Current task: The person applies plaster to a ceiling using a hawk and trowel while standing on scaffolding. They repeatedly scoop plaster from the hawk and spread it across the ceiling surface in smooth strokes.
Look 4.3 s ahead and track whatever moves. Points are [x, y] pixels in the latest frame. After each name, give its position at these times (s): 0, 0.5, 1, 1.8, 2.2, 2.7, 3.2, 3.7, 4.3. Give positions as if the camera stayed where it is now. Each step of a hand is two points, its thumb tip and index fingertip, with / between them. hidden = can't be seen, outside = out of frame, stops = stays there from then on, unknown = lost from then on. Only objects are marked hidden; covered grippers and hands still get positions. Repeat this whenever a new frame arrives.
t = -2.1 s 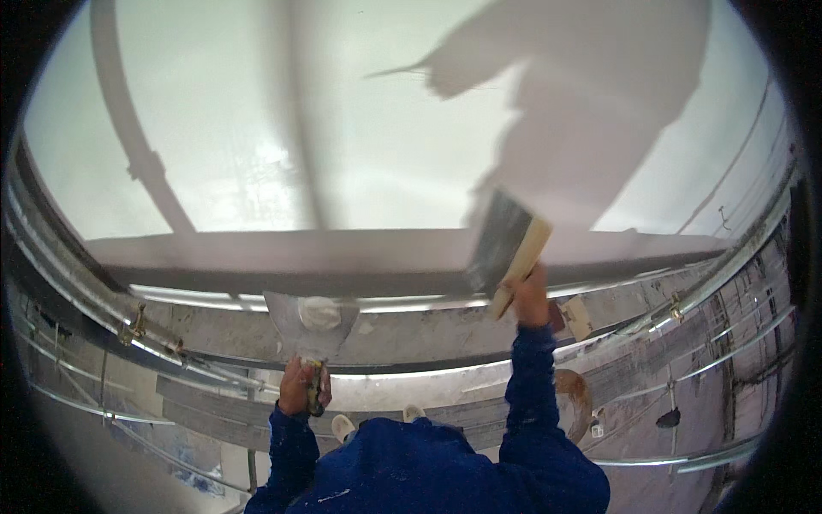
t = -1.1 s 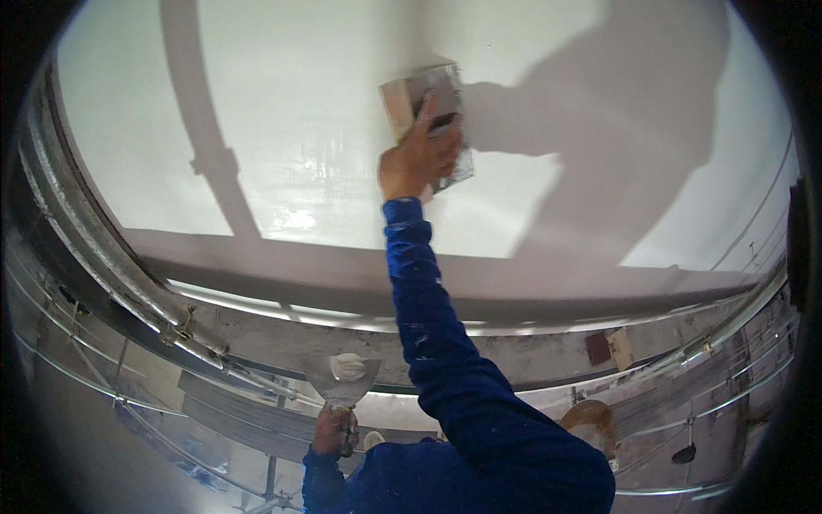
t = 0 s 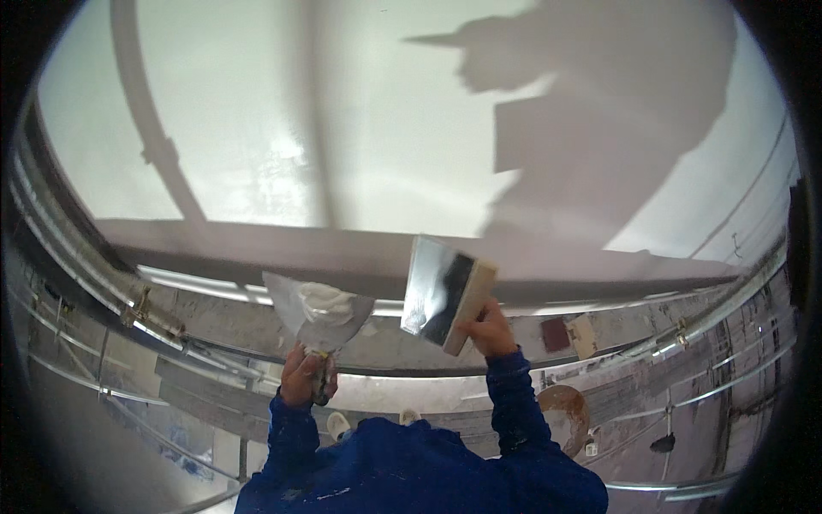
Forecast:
wide steel skimming blade with wooden grip: [446, 293] [601, 160] [444, 107] [594, 159] [597, 164] [492, 281] [559, 249] [584, 135] [357, 103]
putty knife with yellow-black handle: [319, 326] [329, 329] [247, 343] [267, 330] [280, 329] [347, 307] [317, 298] [301, 313] [214, 337]
left hand: [315, 351]/[324, 344] [321, 352]/[332, 352] [244, 364]/[255, 361] [258, 356]/[273, 358] [276, 353]/[288, 351] [328, 342]/[340, 341] [304, 323]/[322, 322] [293, 336]/[307, 337] [211, 358]/[224, 358]
right hand: [459, 325]/[457, 303] [585, 186]/[614, 162] [421, 134]/[455, 96] [576, 186]/[607, 154] [564, 184]/[598, 157] [463, 330]/[481, 294] [541, 279]/[562, 247] [564, 156]/[595, 129] [344, 135]/[358, 83]

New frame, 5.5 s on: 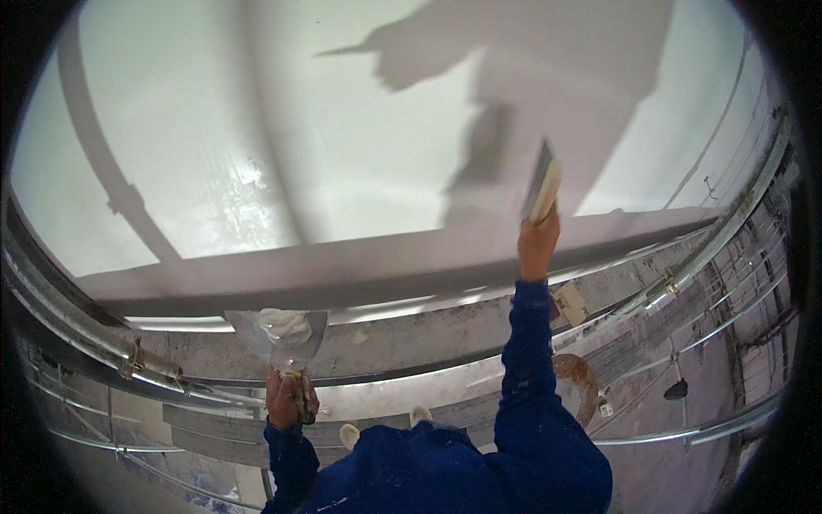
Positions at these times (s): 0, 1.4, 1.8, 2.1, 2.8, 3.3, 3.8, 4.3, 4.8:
wide steel skimming blade with wooden grip: [542, 186] [240, 225] [360, 320] [479, 246] [467, 119] [252, 148] [182, 272] [327, 356] [430, 249]
putty knife with yellow-black handle: [281, 347] [204, 391] [287, 359] [294, 343] [240, 365] [174, 392] [182, 383] [261, 353] [292, 364]
left hand: [284, 374]/[295, 368] [223, 421]/[223, 416] [288, 391]/[297, 401] [294, 368]/[308, 367] [241, 388]/[252, 385] [176, 409]/[190, 417] [181, 405]/[197, 408] [260, 382]/[268, 373] [295, 388]/[305, 382]
right hand: [528, 221]/[546, 193] [250, 259]/[244, 224] [359, 356]/[344, 333] [484, 278]/[488, 263] [448, 150]/[482, 120] [247, 175]/[254, 137] [196, 307]/[191, 268] [340, 378]/[327, 357] [431, 262]/[435, 255]

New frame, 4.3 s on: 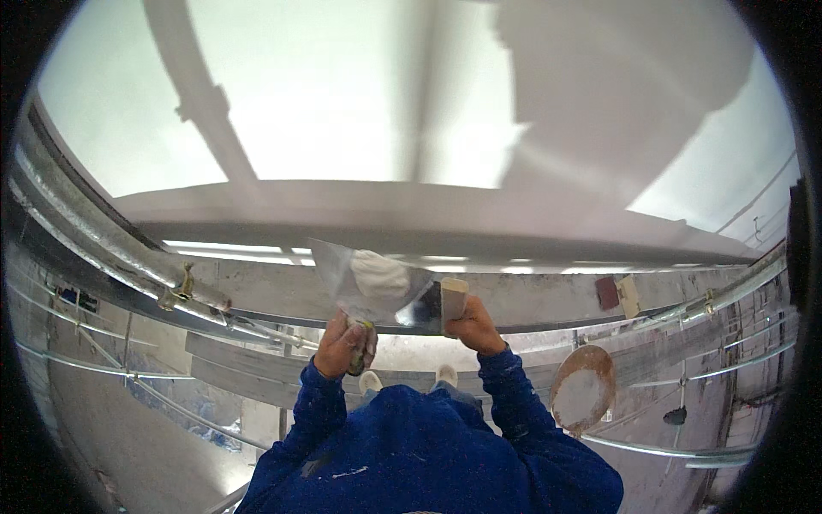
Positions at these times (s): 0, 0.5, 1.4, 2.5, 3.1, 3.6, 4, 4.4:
wide steel skimming blade with wooden grip: [434, 305] [545, 212] [625, 252] [561, 286] [589, 267] [575, 295] [616, 262] [594, 266]
putty knife with yellow-black handle: [365, 294] [393, 310] [532, 267] [509, 286] [505, 312] [538, 316] [520, 319] [571, 335]
left hand: [360, 328]/[367, 317] [397, 336]/[402, 331] [533, 299]/[531, 294] [488, 292]/[509, 275] [501, 344]/[498, 340] [530, 345]/[529, 343] [506, 350]/[511, 346] [547, 359]/[558, 355]
right hand: [444, 329]/[434, 305] [546, 225]/[547, 219] [640, 279]/[639, 251] [586, 284]/[567, 275] [602, 299]/[601, 276] [539, 335]/[546, 307] [627, 276]/[620, 260] [609, 277]/[588, 264]

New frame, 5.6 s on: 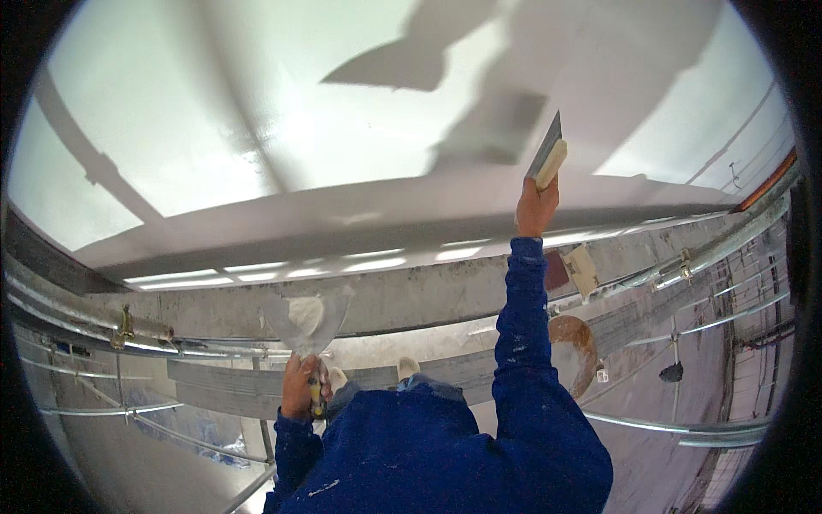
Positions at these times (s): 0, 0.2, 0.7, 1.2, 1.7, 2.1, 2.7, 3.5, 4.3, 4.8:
wide steel skimming blade with wooden grip: [548, 152] [544, 125] [430, 124] [263, 163] [332, 285] [363, 329] [399, 293] [588, 17] [232, 1] [220, 162]
putty knife with yellow-black handle: [306, 329] [283, 330] [221, 335] [191, 334] [247, 322] [307, 280] [353, 260] [306, 300] [214, 296] [180, 278]
left hand: [311, 355]/[316, 357] [286, 357]/[292, 360] [224, 357]/[230, 363] [196, 358]/[203, 361] [240, 359]/[250, 362] [299, 305]/[292, 273] [329, 277]/[344, 250] [294, 332]/[294, 305] [218, 324]/[211, 307] [178, 320]/[194, 316]
right hand: [528, 182]/[544, 165] [524, 155]/[549, 134] [409, 151]/[437, 120] [264, 203]/[271, 167] [329, 315]/[331, 291] [390, 320]/[378, 315] [432, 286]/[422, 284] [571, 43]/[599, 24] [232, 34]/outside [240, 215]/[232, 175]

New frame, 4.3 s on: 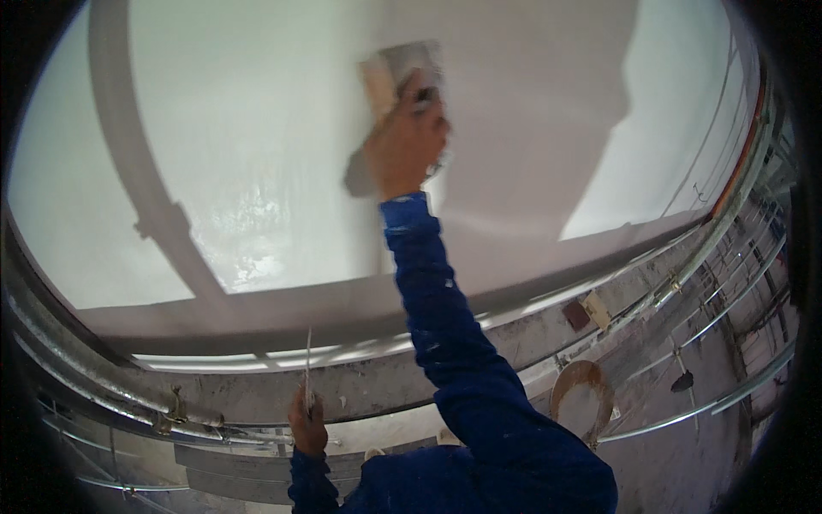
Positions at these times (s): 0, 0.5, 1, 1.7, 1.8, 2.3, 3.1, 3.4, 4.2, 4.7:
wide steel skimming blade with wooden grip: [405, 96] [422, 237] [502, 264] [584, 122] [563, 122] [415, 128] [374, 366] [519, 220] [520, 114] [302, 140]
putty knife with yellow-black handle: [308, 377] [324, 352] [351, 346] [353, 361] [336, 367] [272, 394] [294, 395] [285, 397] [301, 385] [245, 406]
left hand: [315, 404]/[306, 388] [323, 396]/[336, 391] [353, 379]/[364, 377] [351, 389]/[370, 401] [337, 395]/[355, 405] [267, 419]/[295, 431] [309, 443]/[314, 430] [303, 430]/[314, 429] [303, 413]/[323, 418] [248, 436]/[271, 437]
right hand: [391, 125]/[420, 78] [441, 280]/[434, 248] [502, 307]/[499, 286] [565, 148]/[591, 125] [545, 149]/[573, 125] [404, 179]/[433, 131] [386, 382]/[372, 357] [518, 265]/[520, 238] [498, 147]/[530, 116] [307, 195]/[313, 137]

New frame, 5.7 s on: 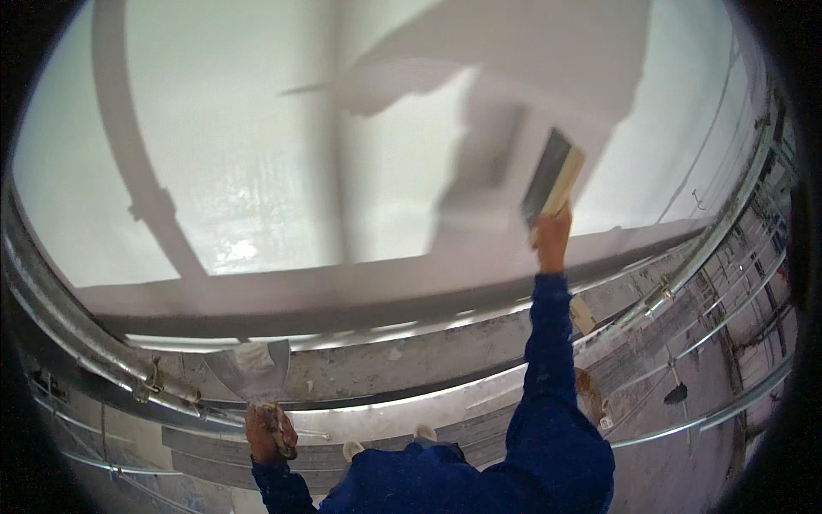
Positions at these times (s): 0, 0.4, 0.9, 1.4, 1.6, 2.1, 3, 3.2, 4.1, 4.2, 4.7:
wide steel skimming blade with wooden grip: [552, 182] [579, 119] [420, 82] [230, 161] [258, 229] [409, 316] [502, 125] [413, 124] [348, 346] [363, 338] [422, 345]
putty knife with yellow-black handle: [253, 378] [272, 372] [233, 365] [199, 390] [226, 373] [276, 337] [246, 359] [227, 361] [255, 340] [260, 340] [385, 319]
left hand: [256, 403]/[275, 410] [271, 397]/[291, 408] [229, 393]/[248, 404] [205, 418]/[224, 423] [233, 408]/[243, 408] [279, 380]/[291, 383] [248, 384]/[263, 387] [230, 387]/[246, 396] [266, 377]/[276, 383] [281, 368]/[286, 371] [364, 329]/[377, 304]
right hand: [545, 219]/[555, 197] [561, 141]/[584, 122] [407, 132]/[429, 82] [250, 212]/[242, 166] [281, 278]/[272, 250] [427, 337]/[423, 317] [482, 156]/[512, 127] [396, 169]/[424, 130] [366, 363]/[355, 344] [383, 359]/[374, 346] [438, 358]/[422, 349]

